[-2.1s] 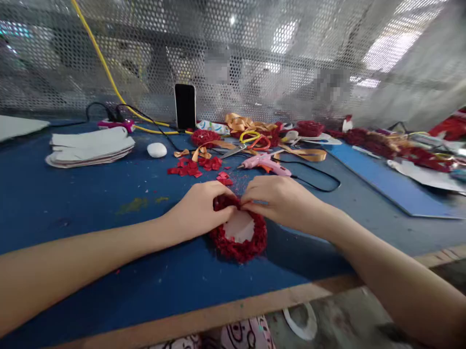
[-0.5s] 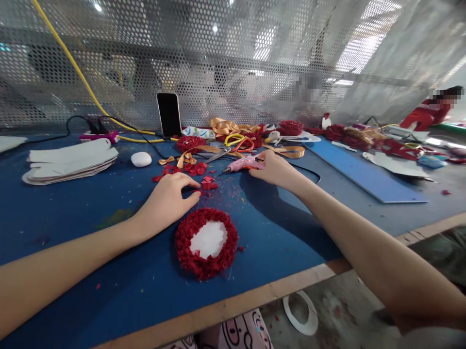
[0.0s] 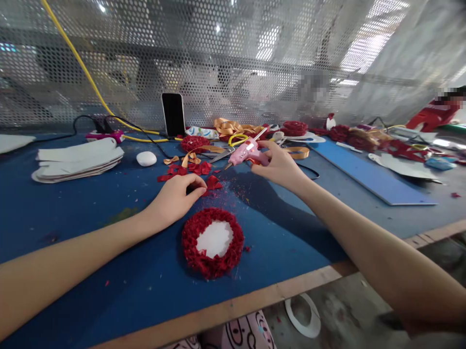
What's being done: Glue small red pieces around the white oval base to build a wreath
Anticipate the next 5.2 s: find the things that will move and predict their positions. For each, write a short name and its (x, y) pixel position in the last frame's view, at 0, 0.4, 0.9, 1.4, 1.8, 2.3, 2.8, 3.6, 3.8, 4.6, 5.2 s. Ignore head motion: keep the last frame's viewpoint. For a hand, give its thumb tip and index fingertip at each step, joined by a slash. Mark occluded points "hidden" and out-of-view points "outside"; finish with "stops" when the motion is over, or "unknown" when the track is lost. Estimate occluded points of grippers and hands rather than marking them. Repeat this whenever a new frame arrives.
pink hot glue gun: (246, 151) (251, 147) (240, 167) (238, 168) (237, 169) (237, 169) (236, 168) (243, 158) (247, 155) (244, 158) (240, 162)
small red fabric piece: (213, 185) (219, 196) (217, 196) (217, 196) (216, 196) (216, 196) (216, 195) (216, 194) (216, 193) (221, 190) (221, 190)
left hand: (206, 189)/(206, 192) (218, 195)/(219, 187) (213, 197)/(217, 179) (213, 197)/(215, 177) (211, 197)/(212, 179) (211, 197)/(212, 180) (212, 196)/(212, 182) (211, 196)/(214, 182) (213, 194)/(213, 180) (218, 187)/(213, 171) (217, 186)/(215, 171)
right hand: (252, 167)/(255, 148) (250, 168)/(256, 162) (245, 179)/(250, 173) (245, 180)/(246, 173) (245, 180)/(245, 172) (246, 178)/(247, 173) (248, 178)/(248, 172) (255, 167)/(249, 153) (254, 167)/(255, 161) unknown

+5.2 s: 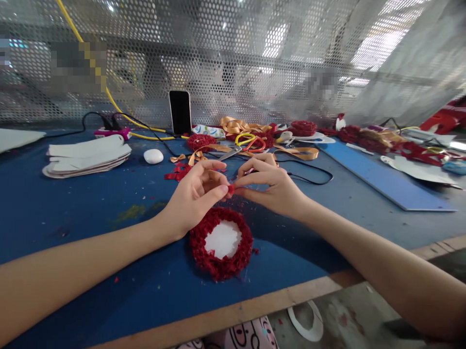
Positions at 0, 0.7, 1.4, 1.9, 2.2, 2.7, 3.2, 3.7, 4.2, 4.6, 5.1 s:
left hand: (227, 186)/(225, 171) (221, 182)/(217, 171) (227, 186)/(223, 172) (224, 184)/(224, 173) (226, 186)/(224, 173) (231, 191)/(225, 172) (234, 196)/(225, 173) (235, 192)/(221, 172) stops
right hand: (238, 191)/(231, 191) (246, 182)/(246, 185) (239, 188)/(236, 187) (242, 198)/(248, 208) (243, 183)/(250, 188) (238, 196)/(235, 191) (241, 191)/(239, 188) (239, 191)/(237, 190) (239, 192)/(237, 191) (239, 192)/(238, 192) (239, 192)/(240, 195)

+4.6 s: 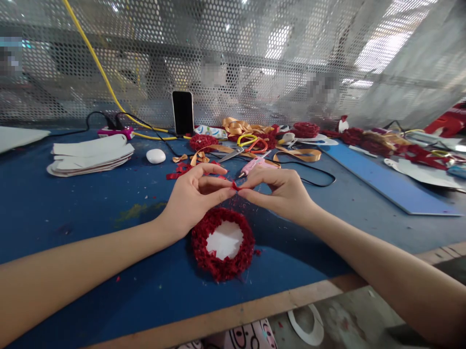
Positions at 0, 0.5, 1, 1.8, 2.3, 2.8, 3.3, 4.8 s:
small red fabric piece: (235, 186) (235, 187) (236, 191) (235, 195) (239, 196) (238, 201) (240, 193) (232, 185)
left hand: (239, 191)/(224, 175) (238, 192)/(223, 177) (238, 195)/(226, 179) (235, 199)/(228, 176) (241, 199)/(229, 174) (241, 203)/(234, 179) (243, 197)/(238, 198) (237, 192)/(231, 192)
right hand: (241, 193)/(240, 193) (241, 192)/(242, 195) (242, 192)/(242, 198) (239, 197)/(238, 197) (241, 200)/(242, 197) (242, 205)/(237, 202) (244, 194)/(243, 195) (260, 157)/(250, 175)

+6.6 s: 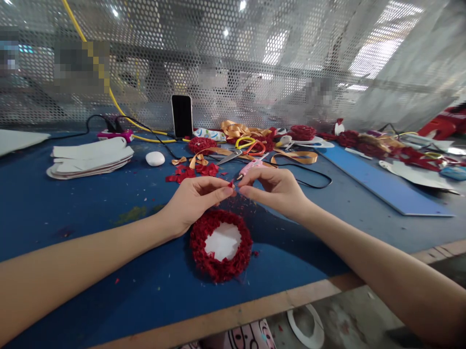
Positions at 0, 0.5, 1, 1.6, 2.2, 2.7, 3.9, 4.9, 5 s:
small red fabric piece: (232, 187) (235, 195) (234, 192) (235, 195) (236, 196) (235, 199) (230, 194) (226, 191) (226, 191)
left hand: (236, 191)/(231, 189) (241, 204)/(235, 202) (237, 195)/(237, 198) (235, 199)/(233, 199) (237, 198)/(234, 203) (234, 200)/(232, 207) (232, 193)/(228, 198) (228, 191)/(220, 197) (227, 191)/(221, 197)
right hand: (241, 191)/(238, 187) (240, 196)/(236, 196) (240, 193)/(235, 192) (240, 196)/(238, 197) (237, 197)/(237, 199) (239, 199)/(238, 201) unknown

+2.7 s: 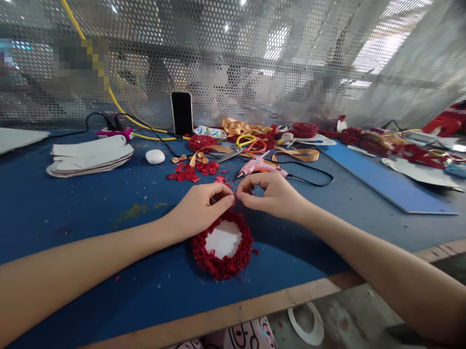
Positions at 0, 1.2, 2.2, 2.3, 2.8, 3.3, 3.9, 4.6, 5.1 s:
pink hot glue gun: (259, 166) hidden (254, 156) (254, 156) (253, 157) (253, 157) (252, 157) (253, 165) (256, 167)
small red fabric piece: (235, 197) (230, 191) (227, 189) (227, 189) (227, 189) (228, 189) (228, 189) (235, 189) (239, 194)
left hand: (234, 197)/(232, 205) (233, 191)/(229, 196) (228, 188)/(221, 195) (228, 188)/(221, 195) (229, 188)/(222, 195) (229, 188)/(223, 194) (230, 188)/(225, 194) (234, 190)/(232, 192) (236, 194)/(236, 192)

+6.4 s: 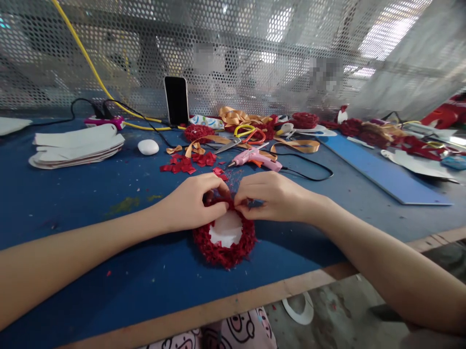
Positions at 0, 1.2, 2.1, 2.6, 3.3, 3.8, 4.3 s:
right hand: (242, 207)/(239, 212) (245, 215)/(238, 219) (239, 209)/(232, 209) (239, 207)/(232, 209) (240, 204)/(234, 206) (246, 215)/(239, 220) (235, 208)/(229, 204)

